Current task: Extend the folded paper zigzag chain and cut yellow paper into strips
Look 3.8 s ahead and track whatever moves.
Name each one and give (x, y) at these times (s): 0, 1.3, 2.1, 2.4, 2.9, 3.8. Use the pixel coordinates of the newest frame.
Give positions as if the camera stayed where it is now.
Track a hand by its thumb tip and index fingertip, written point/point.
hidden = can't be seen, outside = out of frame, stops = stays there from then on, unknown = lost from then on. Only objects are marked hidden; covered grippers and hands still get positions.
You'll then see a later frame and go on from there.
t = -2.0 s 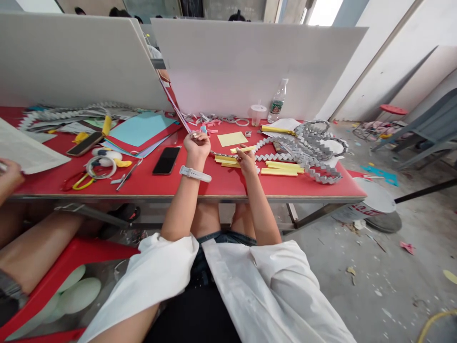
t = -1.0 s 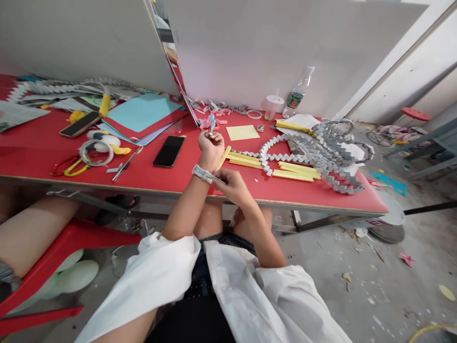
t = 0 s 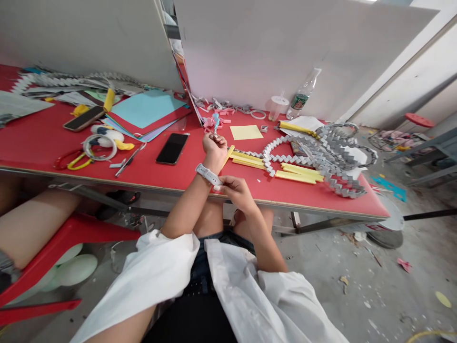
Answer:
yellow paper strip: (227, 155) (227, 155) (227, 155) (227, 155) (227, 155) (237, 146)
left hand: (212, 130)/(211, 138) (207, 132)/(205, 137) (204, 134)/(202, 139) (208, 136)/(206, 141) (199, 134)/(200, 139) (234, 140)/(232, 154)
right hand: (214, 187)/(211, 185) (221, 179)/(217, 177) (216, 180)/(217, 181) (224, 169)/(223, 184) (228, 168)/(216, 182) (296, 169)/(279, 171)

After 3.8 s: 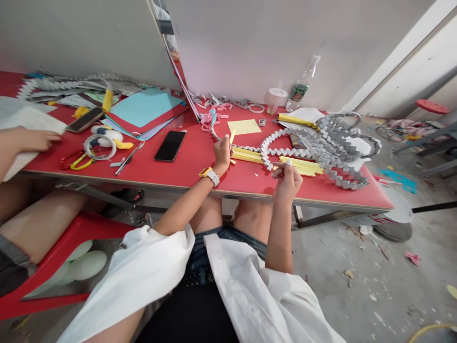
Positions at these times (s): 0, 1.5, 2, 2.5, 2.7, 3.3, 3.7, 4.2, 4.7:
yellow paper strip: (231, 139) (232, 143) (232, 143) (232, 143) (232, 143) (235, 144) (247, 152) stops
left hand: (229, 134)/(228, 148) (203, 132)/(207, 145) (206, 124)/(202, 131) (199, 122)/(194, 128) (176, 116)/(177, 125) (234, 134)/(230, 143) (231, 114)/(224, 125) (223, 118)/(219, 126) (223, 123)/(218, 131)
right hand: (291, 160)/(274, 163) (265, 164)/(252, 172) (264, 165)/(250, 172) (249, 168)/(238, 175) (249, 169)/(239, 176) (251, 167)/(242, 173) (254, 166)/(238, 176) (246, 170)/(231, 177) (228, 171)/(225, 174)

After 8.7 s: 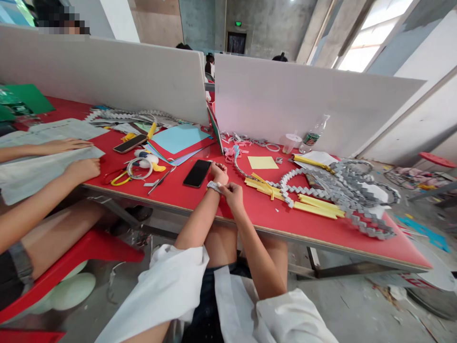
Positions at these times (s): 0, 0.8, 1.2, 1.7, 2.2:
right hand: (218, 185)/(223, 192) (218, 185)/(223, 195) (225, 194)/(222, 198) (224, 186)/(227, 199) (215, 187)/(226, 190)

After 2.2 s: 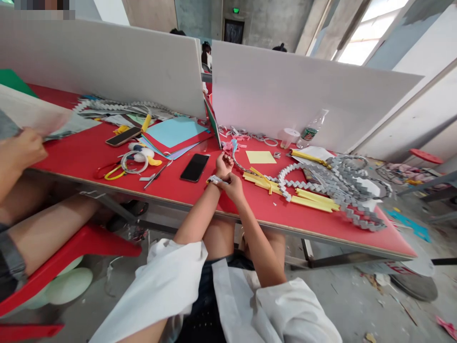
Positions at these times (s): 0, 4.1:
right hand: (214, 181)/(224, 184) (234, 174)/(231, 169)

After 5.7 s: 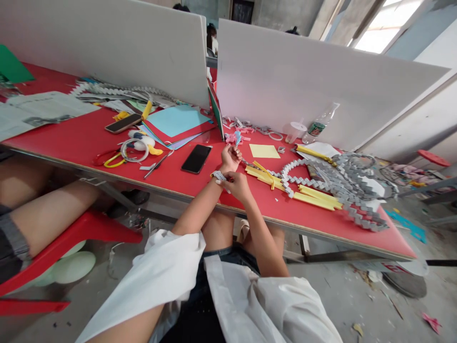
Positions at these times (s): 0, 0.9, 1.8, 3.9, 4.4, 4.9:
right hand: (216, 179)/(224, 182) (226, 174)/(227, 182) (225, 171)/(230, 182) (229, 173)/(233, 183) (233, 174)/(238, 184) (234, 173)/(238, 183)

